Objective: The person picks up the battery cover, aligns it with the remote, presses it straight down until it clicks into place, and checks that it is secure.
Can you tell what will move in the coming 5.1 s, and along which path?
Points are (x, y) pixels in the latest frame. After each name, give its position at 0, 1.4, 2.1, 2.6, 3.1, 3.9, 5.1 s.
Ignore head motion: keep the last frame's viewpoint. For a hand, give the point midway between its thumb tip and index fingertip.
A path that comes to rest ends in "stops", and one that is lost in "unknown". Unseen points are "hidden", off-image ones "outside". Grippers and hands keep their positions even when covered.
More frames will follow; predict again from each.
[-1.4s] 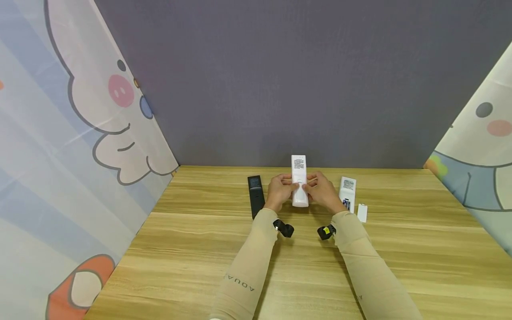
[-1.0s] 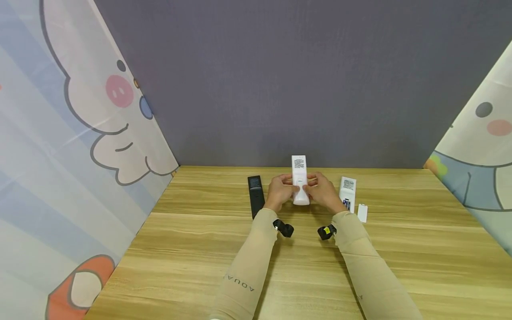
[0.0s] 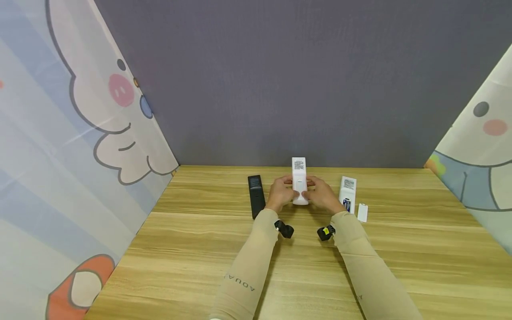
left hand: (299, 187) (301, 192) (300, 192) (300, 192) (299, 191) (302, 194) (314, 185)
right hand: (305, 186) (306, 191) (306, 192) (306, 192) (306, 192) (306, 191) (341, 185)

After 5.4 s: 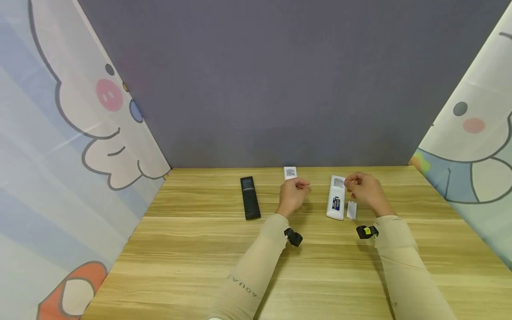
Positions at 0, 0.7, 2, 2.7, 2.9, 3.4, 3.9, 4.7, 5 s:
left hand: (312, 188) (330, 196) (341, 200) (342, 198) (337, 194) (335, 195) (335, 191) stops
right hand: (349, 184) (361, 204) (359, 213) (359, 214) (359, 213) (359, 212) (360, 210) (360, 207) (360, 205)

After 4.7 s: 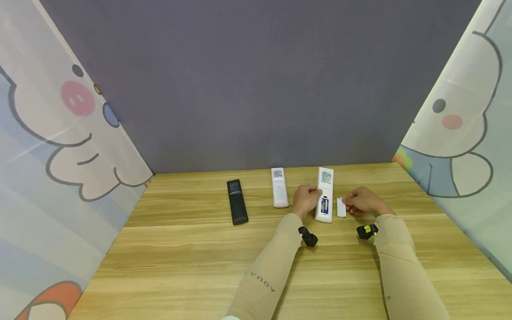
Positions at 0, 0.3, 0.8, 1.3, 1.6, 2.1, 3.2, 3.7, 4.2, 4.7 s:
white battery cover: (342, 207) (341, 206) (343, 204) (341, 201) (339, 200) (335, 198) (328, 200) stops
right hand: (348, 207) (348, 205) (349, 200) (349, 198) (348, 197) (345, 195) (337, 196) stops

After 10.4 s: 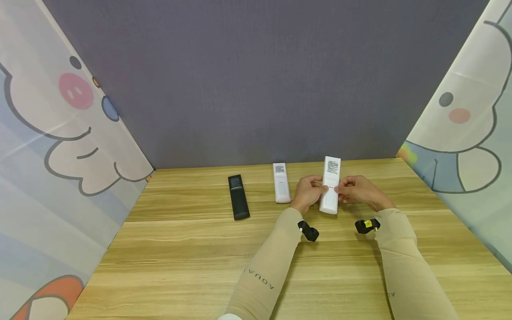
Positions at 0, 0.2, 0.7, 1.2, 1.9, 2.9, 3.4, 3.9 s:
left hand: (329, 184) (329, 184) (328, 187) (327, 190) (327, 196) stops

